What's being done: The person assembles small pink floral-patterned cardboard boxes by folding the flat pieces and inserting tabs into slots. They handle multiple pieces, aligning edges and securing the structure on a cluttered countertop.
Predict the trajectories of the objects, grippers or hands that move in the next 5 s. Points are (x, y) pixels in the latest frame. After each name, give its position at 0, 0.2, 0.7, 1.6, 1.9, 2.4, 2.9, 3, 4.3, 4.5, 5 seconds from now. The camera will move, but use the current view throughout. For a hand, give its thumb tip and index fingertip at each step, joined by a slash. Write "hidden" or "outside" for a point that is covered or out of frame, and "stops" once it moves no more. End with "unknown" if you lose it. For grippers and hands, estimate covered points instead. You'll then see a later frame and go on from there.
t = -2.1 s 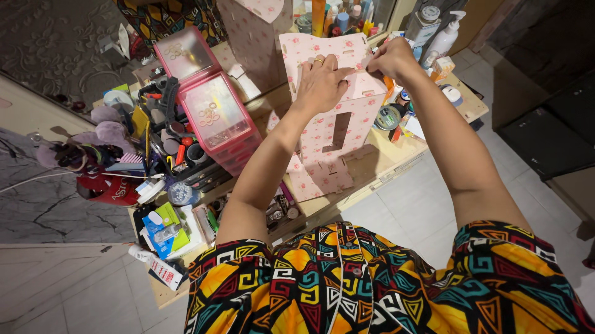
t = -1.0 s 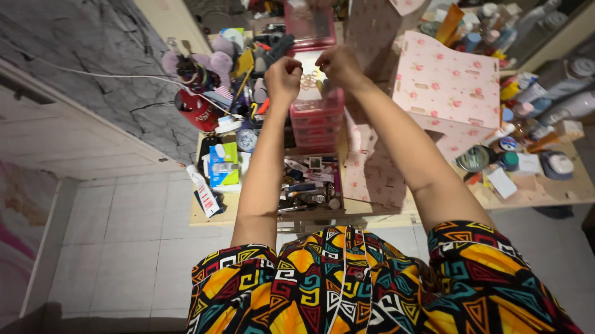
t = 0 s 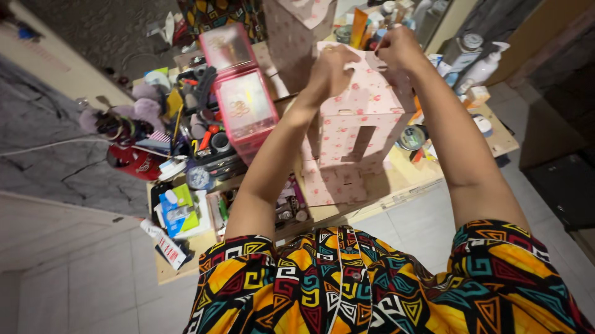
pink floral organizer box: (361, 111) (363, 113) (360, 115) (360, 118) (360, 118) (362, 121) (367, 126) (366, 127) (350, 115) (334, 119) (303, 124)
left hand: (349, 70)/(356, 61) (370, 79)/(374, 67) (368, 86)/(376, 73) (366, 87)/(374, 76) (367, 90)/(372, 70) (376, 110)/(380, 101) (391, 123)/(399, 118) (391, 124)/(400, 123) (313, 92)/(309, 89) (295, 100)/(293, 103) (269, 134)/(270, 126)
right hand: (378, 52)/(379, 50) (383, 61)/(385, 59) (382, 67)/(386, 65) (390, 72)/(394, 69) (387, 68)/(388, 66) (405, 106)/(406, 108) (405, 115)/(411, 114) (409, 116)/(412, 115) (387, 102)/(380, 100) (368, 108)/(359, 101) (330, 148)/(328, 140)

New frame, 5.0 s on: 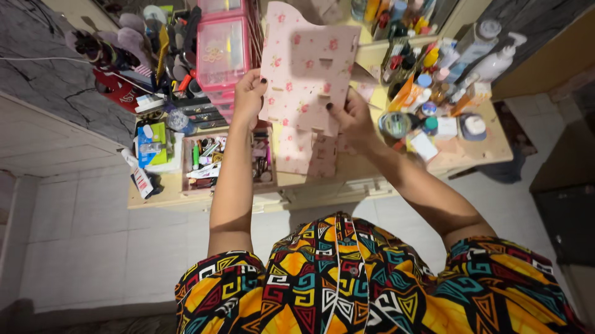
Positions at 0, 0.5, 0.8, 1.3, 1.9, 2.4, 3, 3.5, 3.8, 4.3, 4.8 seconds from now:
pink floral organizer box: (307, 76) (331, 91) (338, 98) (338, 97) (322, 102) (316, 92) (308, 94) (293, 100) (289, 101) (293, 92) (296, 87)
pink floral panel with long slot: (364, 83) (364, 83) (364, 83) (364, 83) (364, 83) hidden hidden hidden hidden hidden (334, 84)
left hand: (268, 83)/(271, 73) (286, 88)/(283, 79) (305, 90)/(303, 93) (296, 100)/(285, 78) (273, 108)/(270, 88) (263, 122)/(259, 98) (277, 134)/(274, 125) (282, 78)/(277, 77) (323, 76)/(304, 68) (299, 60)/(283, 41) (300, 62)/(294, 46)
right hand: (331, 106)/(330, 98) (309, 138)/(313, 131) (306, 146)/(314, 145) (351, 133)/(349, 129) (380, 115)/(382, 121) (383, 79)/(385, 79) (357, 88)/(348, 71) (330, 111)/(319, 93) (340, 108)/(332, 92) (344, 98)/(342, 96) (332, 100)/(340, 92)

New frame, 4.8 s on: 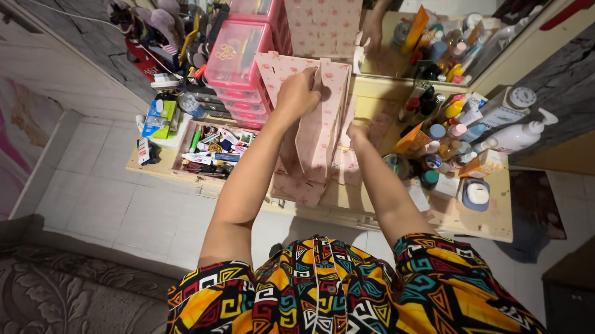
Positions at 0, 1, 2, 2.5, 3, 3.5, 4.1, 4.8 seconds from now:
pink floral organizer box: (309, 111) (318, 91) (316, 96) (302, 109) (298, 140) (294, 124) (271, 167) (271, 167)
pink floral panel with long slot: (351, 113) (349, 119) (347, 115) (349, 100) (385, 72) (427, 34) (343, 63) (313, 84)
left hand: (318, 89)/(317, 72) (321, 85)/(321, 74) (308, 94)/(307, 82) (303, 100)/(305, 90) (324, 98)/(321, 93) (343, 84)/(341, 76) (286, 57)/(305, 66) (277, 76)/(286, 66)
right hand: (348, 126)/(358, 120) (357, 123)/(359, 123) (354, 125)/(355, 123) (353, 118)/(353, 114) (419, 98)/(420, 94) (472, 63)/(483, 57) (394, 108)/(396, 100) (360, 120)/(367, 100)

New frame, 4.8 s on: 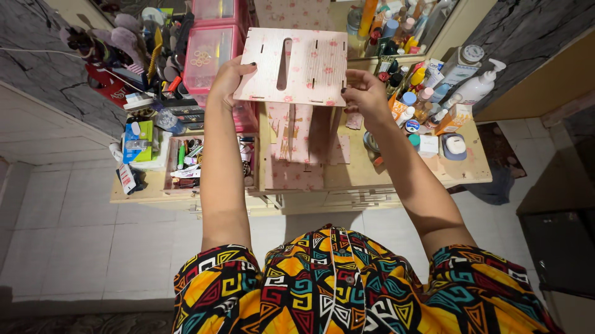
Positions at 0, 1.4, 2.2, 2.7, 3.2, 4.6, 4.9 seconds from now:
pink floral organizer box: (305, 128) (305, 128) (305, 128) (305, 128) (305, 128) (293, 141) (297, 139)
pink floral panel with long slot: (293, 67) (293, 72) (291, 74) (292, 75) (291, 73) (278, 71) (278, 73)
left hand: (254, 67)/(260, 56) (253, 76)/(259, 63) (251, 75)/(257, 64) (251, 74)/(256, 65) (251, 74)/(256, 62) (299, 105)/(299, 108) (297, 116)/(295, 111)
right hand: (346, 93)/(348, 74) (347, 82)/(347, 73) (346, 90)/(346, 74) (344, 91)/(342, 67) (346, 90)/(341, 65) (322, 79)/(304, 76) (319, 80)/(305, 77)

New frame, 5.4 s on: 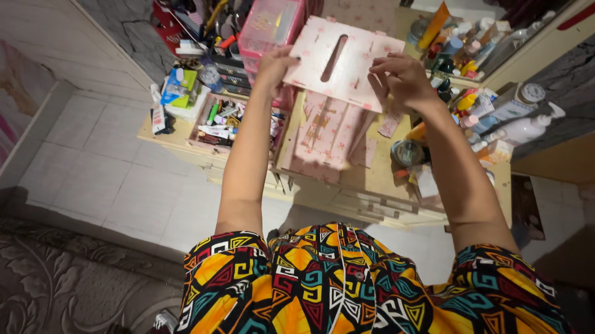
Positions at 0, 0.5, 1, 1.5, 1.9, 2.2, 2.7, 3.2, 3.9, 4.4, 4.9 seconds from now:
pink floral panel with long slot: (344, 63) (357, 66) (379, 84) (379, 84) (379, 84) (390, 86) (383, 87) (391, 88) (396, 86) stops
left hand: (295, 57)/(297, 48) (260, 23)/(260, 21) (264, 27)/(268, 26) (266, 32)/(270, 26) (335, 36)/(342, 28) (370, 41)/(379, 25) (355, 29)/(364, 11) (351, 23)/(356, 18) (362, 36)/(367, 26) (359, 36)/(365, 23) (357, 27)/(366, 22)
right hand: (386, 74)/(374, 69) (376, 54)/(369, 42) (300, 26)/(295, 21) (292, 29)/(290, 26) (394, 18)/(394, 22) (440, 45)/(445, 45) (412, 28)/(412, 25) (448, 38)/(448, 33) (457, 49)/(454, 45) (457, 50)/(456, 46) (461, 49)/(462, 46)

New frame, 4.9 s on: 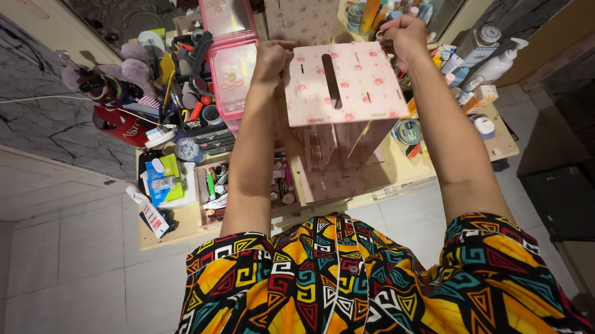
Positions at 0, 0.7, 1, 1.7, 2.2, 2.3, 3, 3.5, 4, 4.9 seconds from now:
pink floral panel with long slot: (344, 83) (334, 45) (328, 23) (316, 70) (316, 77) (316, 78) (313, 81) (313, 82) (315, 83) (318, 87)
right hand: (385, 33)/(384, 30) (411, 37)/(409, 31) (402, 22)/(399, 21) (370, 75)/(369, 68) (372, 87)/(370, 80) (372, 86)/(370, 79) (367, 87)/(364, 80) (368, 88)/(365, 81) (367, 51)/(364, 44) (333, 39)/(334, 33)

